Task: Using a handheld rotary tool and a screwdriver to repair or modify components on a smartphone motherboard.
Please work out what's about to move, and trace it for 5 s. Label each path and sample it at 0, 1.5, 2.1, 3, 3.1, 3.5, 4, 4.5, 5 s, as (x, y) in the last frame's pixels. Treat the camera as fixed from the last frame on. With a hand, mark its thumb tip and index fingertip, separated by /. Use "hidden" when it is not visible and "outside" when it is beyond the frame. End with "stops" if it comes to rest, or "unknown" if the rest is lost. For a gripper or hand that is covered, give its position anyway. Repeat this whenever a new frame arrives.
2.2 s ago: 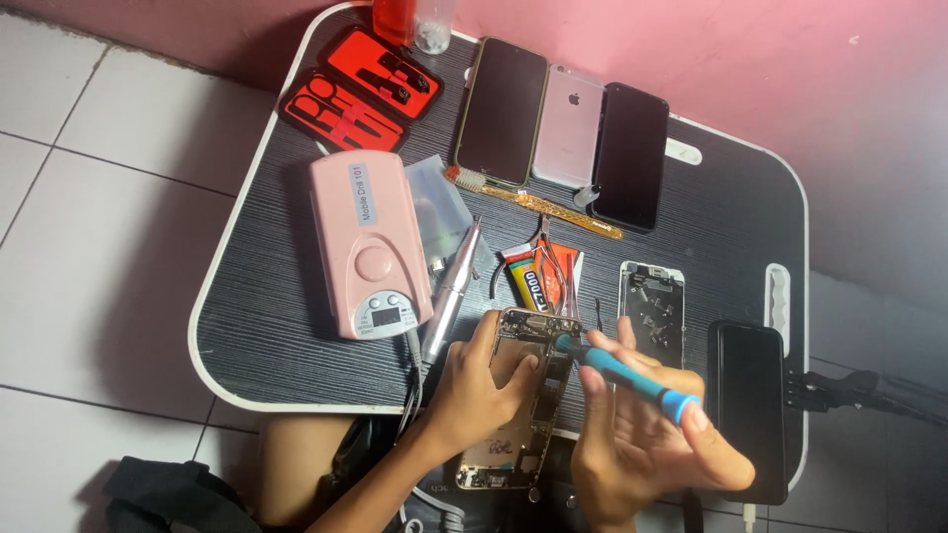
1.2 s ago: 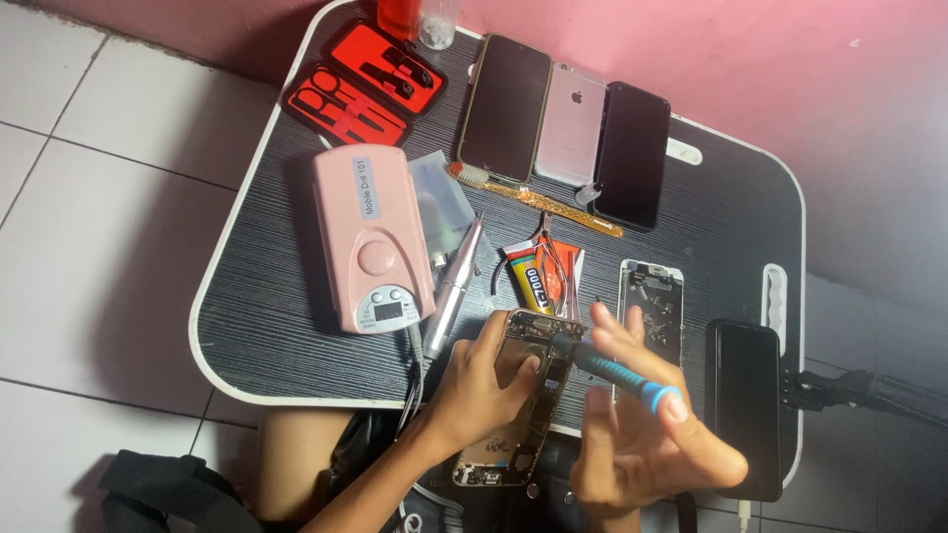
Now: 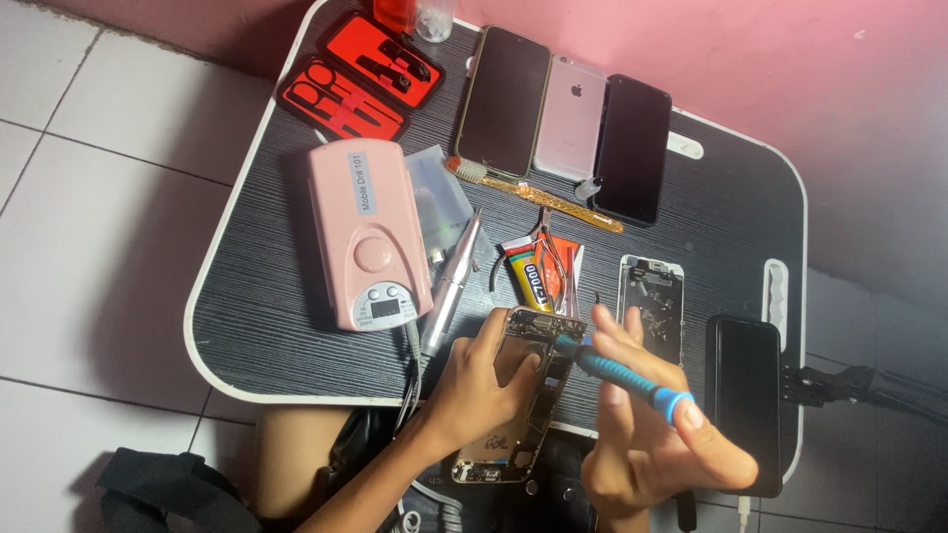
right hand: (601, 384)/(683, 414) (595, 364)/(701, 407) (586, 382)/(685, 408) (583, 373)/(693, 410) (587, 367)/(691, 409) (582, 373)/(691, 409) (595, 377)/(680, 411) (597, 384)/(680, 413) (588, 384)/(689, 422)

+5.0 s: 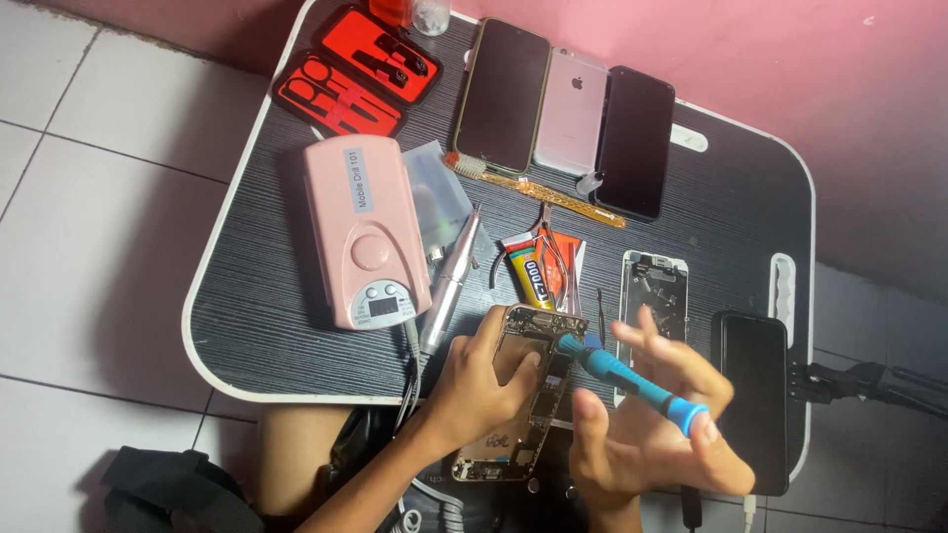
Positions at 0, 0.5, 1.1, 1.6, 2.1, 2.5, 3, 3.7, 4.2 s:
blue precision screwdriver: (624, 376) (633, 381) (648, 398) (645, 380) (643, 375) (637, 373) (629, 372) (625, 371) (628, 363)
right hand: (588, 384)/(691, 424) (602, 370)/(700, 415) (619, 389)/(708, 442) (613, 372)/(710, 420) (613, 369)/(707, 416) (592, 368)/(701, 415) (580, 365)/(701, 401) (573, 374)/(689, 408) (588, 357)/(694, 397)

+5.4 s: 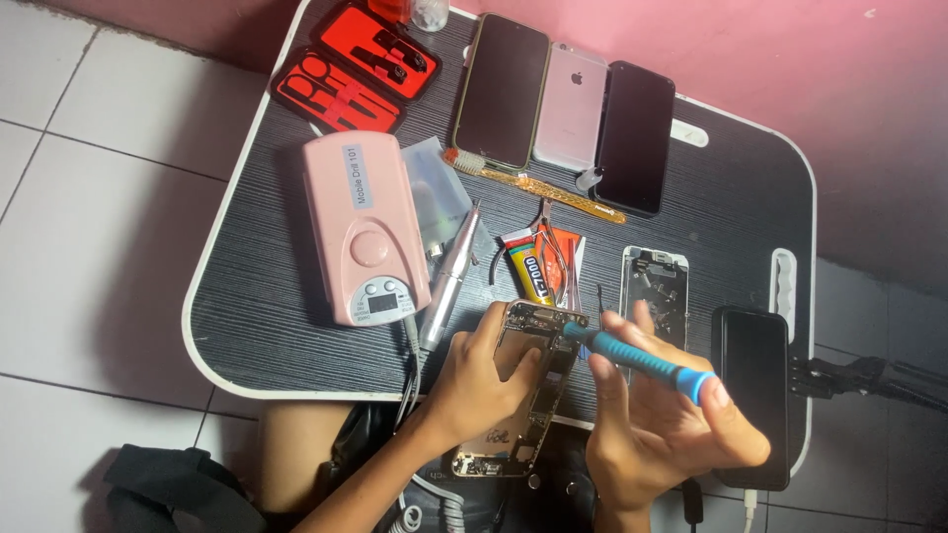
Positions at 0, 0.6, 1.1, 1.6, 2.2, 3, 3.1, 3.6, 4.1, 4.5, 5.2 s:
right hand: (597, 358)/(705, 390) (595, 373)/(698, 396) (576, 364)/(707, 398) (564, 367)/(693, 397) (578, 345)/(689, 382) (586, 370)/(708, 387) (576, 344)/(699, 388) (580, 348)/(705, 379) (597, 352)/(709, 384) (569, 356)/(700, 391) (578, 358)/(681, 386)

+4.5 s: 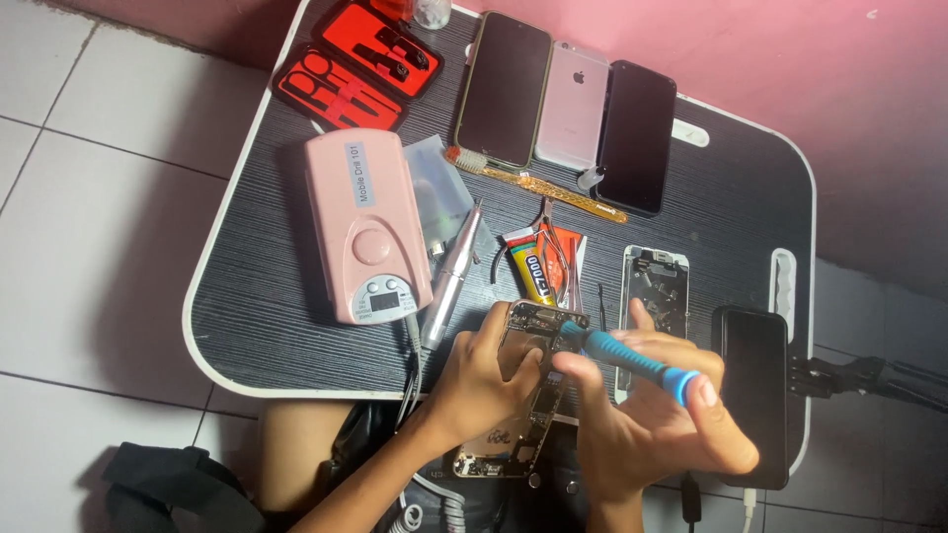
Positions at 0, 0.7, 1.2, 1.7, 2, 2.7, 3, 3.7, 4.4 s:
blue precision screwdriver: (624, 355) (618, 351) (608, 349) (619, 364) (629, 361) (620, 335) (611, 337) (614, 341) (618, 344)
right hand: (570, 355)/(701, 389) (580, 356)/(683, 384) (584, 365)/(669, 385) (597, 378)/(683, 412) (580, 356)/(708, 398) (573, 343)/(698, 355) (583, 353)/(679, 358) (582, 347)/(686, 366) (573, 352)/(691, 374)

